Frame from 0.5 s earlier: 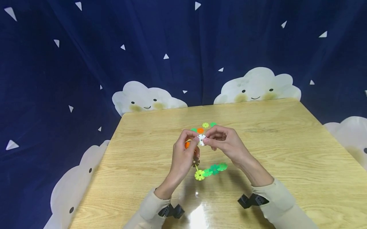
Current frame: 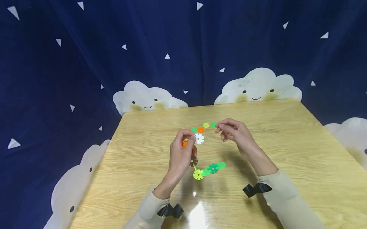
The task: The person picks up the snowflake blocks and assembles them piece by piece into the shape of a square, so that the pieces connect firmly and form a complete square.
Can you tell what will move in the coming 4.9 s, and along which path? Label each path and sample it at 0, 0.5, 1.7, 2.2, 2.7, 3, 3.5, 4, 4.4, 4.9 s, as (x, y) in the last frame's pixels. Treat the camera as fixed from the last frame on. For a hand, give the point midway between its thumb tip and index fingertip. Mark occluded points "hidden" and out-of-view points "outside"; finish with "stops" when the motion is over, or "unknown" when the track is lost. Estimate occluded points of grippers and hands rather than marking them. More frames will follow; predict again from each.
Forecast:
green snowflake block: (214, 125) (214, 125) (214, 125) (215, 129) (216, 134) (214, 131) (215, 136) (212, 137) (210, 138) (209, 139)
right hand: (218, 126) (222, 121) (215, 125) (216, 129) (218, 131) (216, 131) (217, 134) (215, 135) (214, 137) (212, 138)

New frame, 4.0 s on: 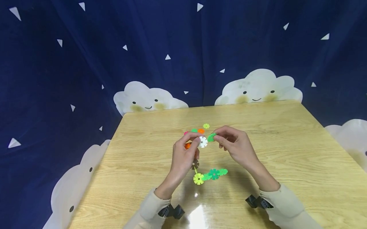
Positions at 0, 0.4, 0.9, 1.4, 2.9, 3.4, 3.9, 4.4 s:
white snowflake block: (202, 142) (203, 143) (203, 144) (203, 145) (192, 146) (185, 144) stops
left hand: (203, 138) (203, 139) (203, 140) (203, 142) (197, 136) stops
right hand: (215, 136) (214, 137) (212, 139) (211, 140) (213, 119) (214, 120) (206, 127) (202, 131)

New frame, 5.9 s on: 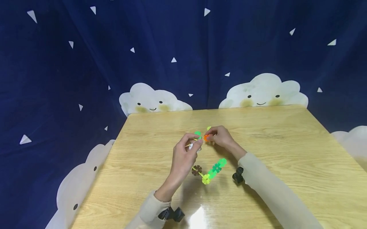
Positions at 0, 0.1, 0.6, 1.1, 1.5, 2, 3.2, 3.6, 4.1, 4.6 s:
multicolored snowflake block chain: (197, 170) (197, 170) (198, 170) (199, 171) (200, 171) (199, 172) (199, 173) (199, 173) (203, 172) (206, 171)
white snowflake block: (191, 146) (191, 147) (194, 147) (197, 147) (197, 149) (197, 149) (196, 150) (196, 150) (199, 150) (198, 155)
green snowflake block: (200, 139) (200, 139) (202, 140) (205, 142) (205, 143) (205, 144) (203, 145) (202, 145) (200, 146) (197, 148)
orange snowflake block: (206, 137) (207, 137) (212, 133) (211, 135) (211, 136) (211, 137) (209, 138) (208, 138) (208, 137) (198, 141)
left hand: (204, 139) (204, 140) (206, 140) (209, 142) (210, 143) (210, 144) (210, 144) (211, 143) (211, 142) (199, 138)
right hand: (208, 137) (208, 136) (215, 131) (215, 133) (214, 134) (215, 136) (212, 137) (211, 137) (209, 134) (199, 135)

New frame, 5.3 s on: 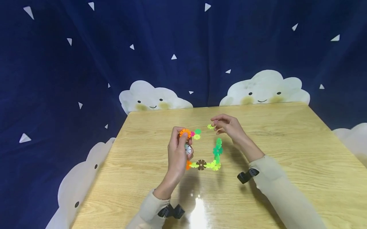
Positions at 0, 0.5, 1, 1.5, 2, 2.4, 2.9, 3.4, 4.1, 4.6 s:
green snowflake block: hidden hidden (183, 144) (186, 145) hidden hidden hidden hidden (190, 144) (192, 144)
yellow snowflake block: (197, 137) (197, 137) (197, 137) (197, 138) (200, 139) (202, 140) (208, 145) (209, 133) (213, 129) (203, 135)
right hand: (214, 120) (209, 128) (201, 133) (198, 137) (199, 140) (201, 141) (209, 144) (212, 131) (215, 128) (207, 134)

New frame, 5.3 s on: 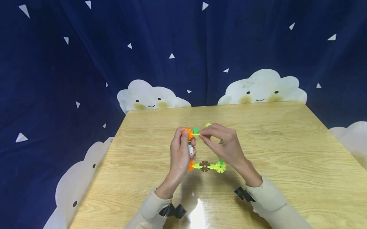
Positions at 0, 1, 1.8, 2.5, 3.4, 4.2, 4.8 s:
multicolored snowflake block chain: (205, 166) (199, 169) (188, 168) (185, 169) (185, 168) (187, 169) (192, 169)
white snowflake block: (191, 150) (185, 153) (175, 152) (171, 153) (170, 153) (173, 153) (177, 152)
green snowflake block: (189, 144) (183, 148) hidden hidden hidden hidden hidden
orange snowflake block: (188, 134) (180, 137) (168, 136) (165, 136) (164, 135) (167, 135) (172, 135)
yellow snowflake block: (196, 134) (189, 137) (179, 135) (176, 135) (175, 135) (178, 136) (183, 136)
yellow snowflake block: (208, 125) (208, 125) (208, 125) (208, 125) (207, 125) (213, 128) (215, 128)
left hand: (191, 132) (188, 133) (179, 132) (175, 133) (174, 132) (177, 132) (182, 132)
right hand: (201, 136) (194, 138) (207, 118) (215, 116) (210, 122) (214, 128) (215, 126)

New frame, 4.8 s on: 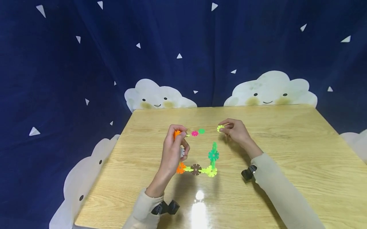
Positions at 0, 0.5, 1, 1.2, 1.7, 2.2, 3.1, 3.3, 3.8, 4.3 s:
multicolored snowflake block chain: (196, 169) (197, 169) (198, 169) (199, 170) (200, 171) (200, 172) (203, 172) (201, 173) (200, 174) (196, 177)
white snowflake block: (182, 151) (183, 151) (184, 151) (185, 152) (186, 153) (187, 155) (188, 158) (186, 160) (183, 161) (181, 162)
orange snowflake block: (177, 134) (178, 134) (179, 134) (181, 134) (182, 135) (183, 136) (182, 141) (179, 142) (176, 142) (175, 142)
yellow snowflake block: (221, 128) (220, 127) (211, 132) (207, 134) (200, 137) (197, 138) (197, 139) (194, 141) (191, 139) (190, 140)
left hand: (187, 131) (189, 131) (190, 131) (191, 132) (192, 133) (193, 134) (196, 137) (194, 137) (191, 136) (190, 137)
right hand: (221, 127) (223, 125) (215, 130) (211, 132) (203, 135) (201, 136) (199, 137) (194, 138) (197, 131) (210, 120)

